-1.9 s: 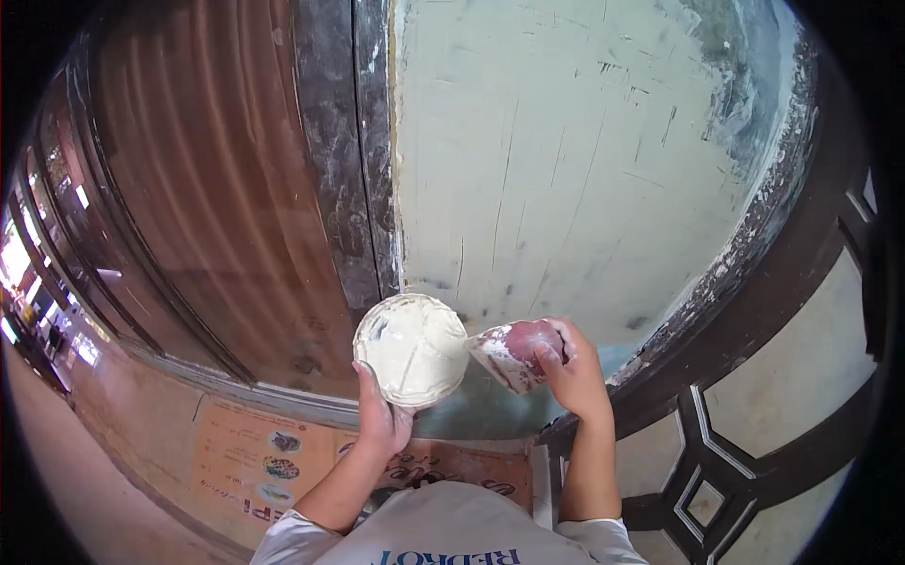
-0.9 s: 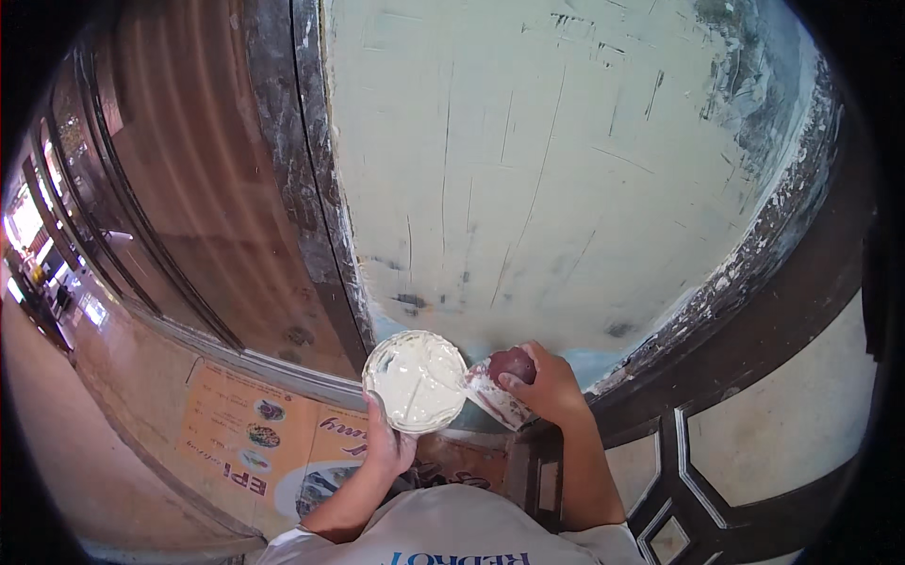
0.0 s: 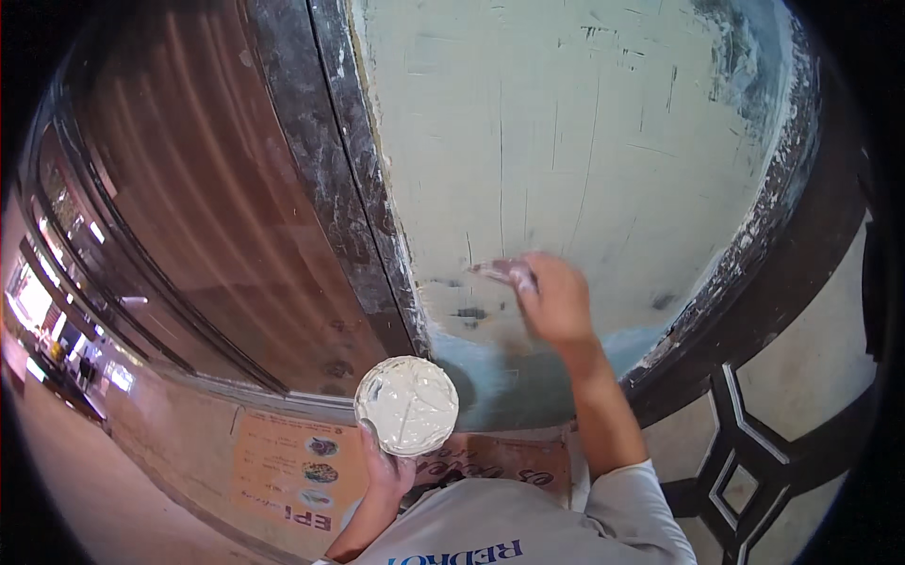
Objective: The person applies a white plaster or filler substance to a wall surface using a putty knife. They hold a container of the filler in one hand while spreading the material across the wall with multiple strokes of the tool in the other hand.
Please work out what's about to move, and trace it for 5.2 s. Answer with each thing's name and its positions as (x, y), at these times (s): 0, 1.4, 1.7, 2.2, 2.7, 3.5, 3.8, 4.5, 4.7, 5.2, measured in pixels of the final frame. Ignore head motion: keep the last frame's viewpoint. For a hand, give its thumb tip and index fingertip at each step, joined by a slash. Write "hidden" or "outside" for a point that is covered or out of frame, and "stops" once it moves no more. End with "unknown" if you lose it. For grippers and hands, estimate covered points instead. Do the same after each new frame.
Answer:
round tub of white filler: (406, 405) (398, 393) (402, 390) (400, 393) (398, 397) stops
reddish putty scraper: (508, 274) (542, 244) (496, 295) (524, 267) (576, 231) (477, 299) (545, 243) (467, 315) (515, 238) (605, 240)
left hand: (359, 421)/(385, 396) (348, 400)/(378, 377) (352, 399)/(381, 375) (351, 402)/(380, 378) stops
right hand: (523, 275)/(529, 262) (538, 254)/(553, 242) (514, 290)/(526, 276) (532, 270)/(546, 258) (577, 232)/(591, 228) (489, 290)/(499, 278) (551, 251)/(565, 240) (481, 311)/(487, 301) (523, 250)/(532, 240) (607, 245)/(620, 240)

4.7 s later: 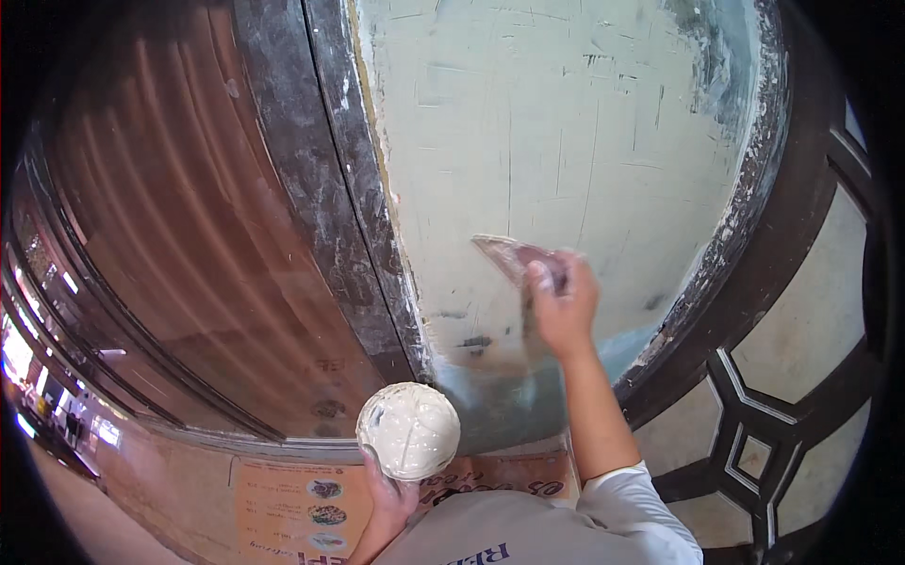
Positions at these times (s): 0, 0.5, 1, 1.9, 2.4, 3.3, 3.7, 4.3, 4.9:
round tub of white filler: (407, 431) (408, 431) (438, 429) (494, 421) (487, 420) (476, 418) (469, 409) (482, 394) (498, 410)
reddish putty scraper: (522, 263) (604, 254) (525, 384) (568, 383) (577, 319) (637, 200) (559, 370) stops
left hand: (361, 445)/(387, 419) (361, 443)/(388, 420) (389, 439)/(417, 415) (448, 434)/(474, 410) unknown
right hand: (532, 274)/(538, 263) (607, 259)/(617, 252) (536, 369)/(538, 349) (575, 383)/(578, 359) (586, 325)/(593, 310) (640, 218)/(653, 196) (563, 364)/(567, 336) (549, 365)/(553, 337) (569, 376)/(574, 355)

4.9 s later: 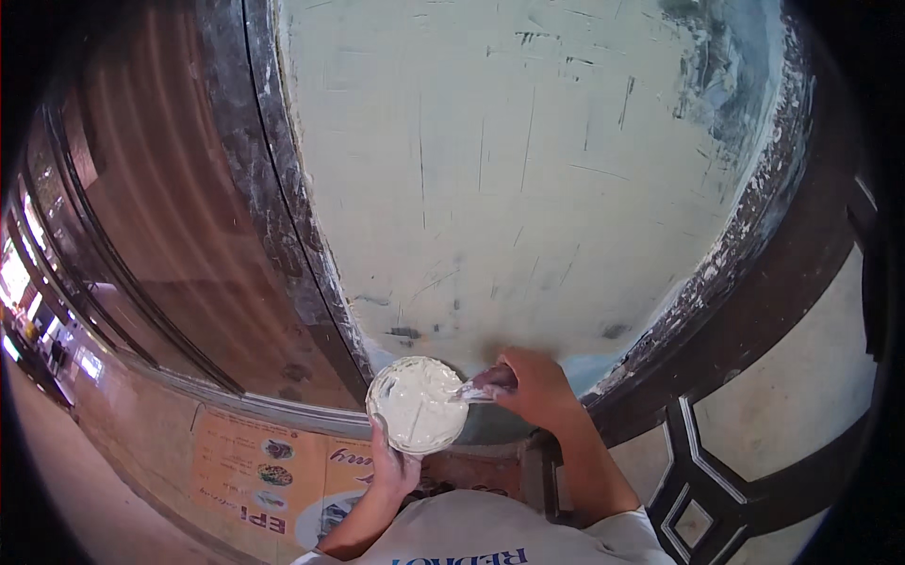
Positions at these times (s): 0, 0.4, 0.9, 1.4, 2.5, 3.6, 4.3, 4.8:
round tub of white filler: (417, 405) (362, 408) (332, 403) (330, 397) (349, 406) (424, 370) (414, 377) (377, 381)
reddish putty scraper: (484, 384) (465, 351) (479, 311) (543, 279) (566, 273) (516, 372) (459, 336) (412, 347)
left hand: (370, 415)/(398, 392) (317, 425)/(344, 401) (286, 410)/(315, 392) (285, 401)/(314, 384) (302, 412)/(331, 392) (366, 380)/(404, 354) (348, 393)/(383, 361) (322, 398)/(348, 371)
right hand: (491, 389)/(503, 368) (472, 361)/(483, 341) (479, 318)/(497, 310) (534, 284)/(554, 278) (569, 271)/(587, 268) (526, 366)/(533, 322) (491, 343)/(471, 309) (425, 350)/(424, 331)

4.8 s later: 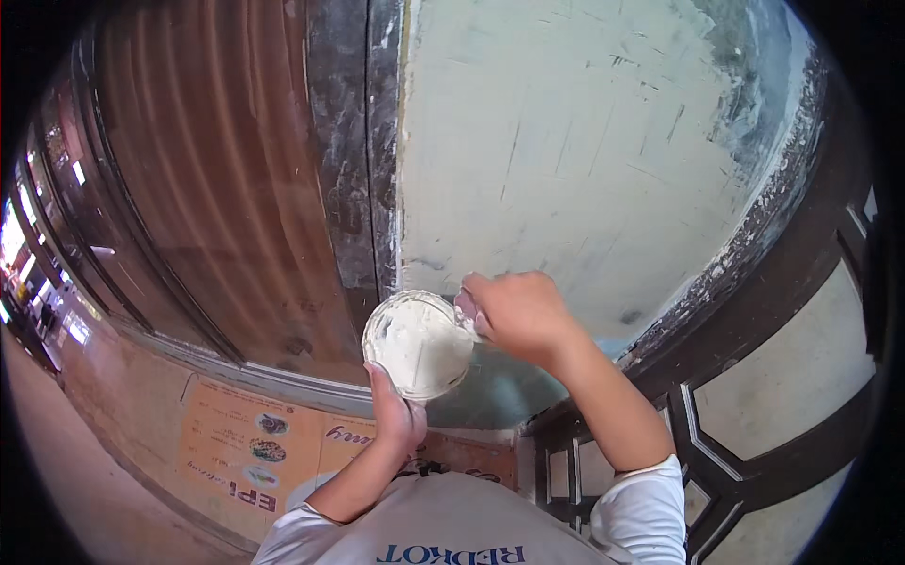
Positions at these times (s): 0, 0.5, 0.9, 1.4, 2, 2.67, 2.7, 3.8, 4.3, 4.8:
round tub of white filler: (419, 346) (411, 355) (422, 354) (406, 346) (423, 349) (411, 359) (412, 358) (417, 344) (424, 335) (431, 329)
reddish putty scraper: (468, 309) (444, 332) (450, 346) (460, 343) (501, 315) (530, 318) (528, 323) (589, 258) (668, 60) (695, 28)
left hand: (363, 361)/(386, 336) (365, 362)/(397, 342) (375, 358)/(408, 340) (353, 351)/(392, 332) (366, 347)/(412, 334) (361, 364)/(398, 348) (363, 363)/(399, 348) (360, 347)/(393, 326) (370, 337)/(403, 317) (373, 330)/(406, 309)
right hand: (482, 312)/(480, 296) (456, 338)/(454, 321) (467, 340)/(466, 321) (485, 371)/(459, 357) (529, 323)/(522, 306) (541, 291)/(545, 281) (539, 298)/(543, 287) (591, 259)/(619, 247) (660, 55)/(699, 56) (688, 16)/(722, 24)

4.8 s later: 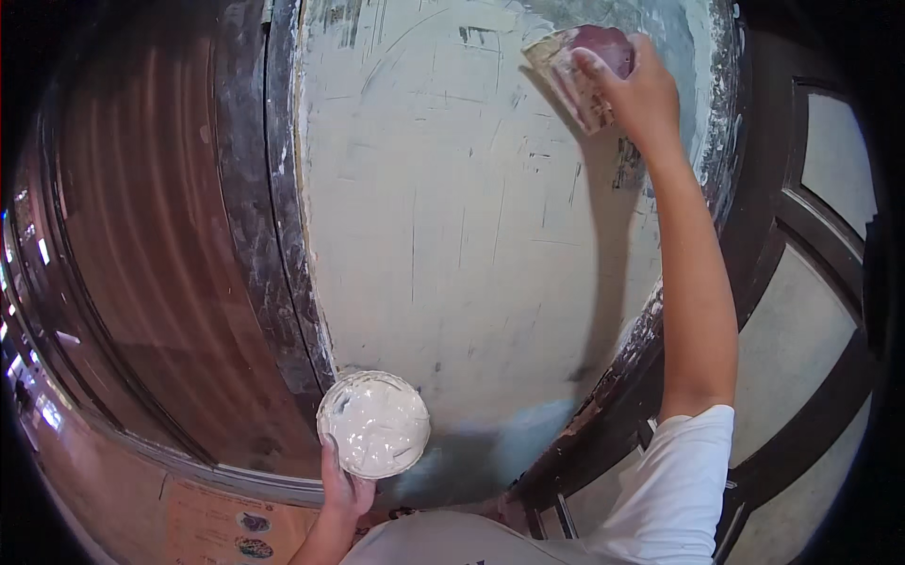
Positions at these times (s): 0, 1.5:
reddish putty scraper: (581, 72) outside
right hand: (571, 63)/(610, 56) outside

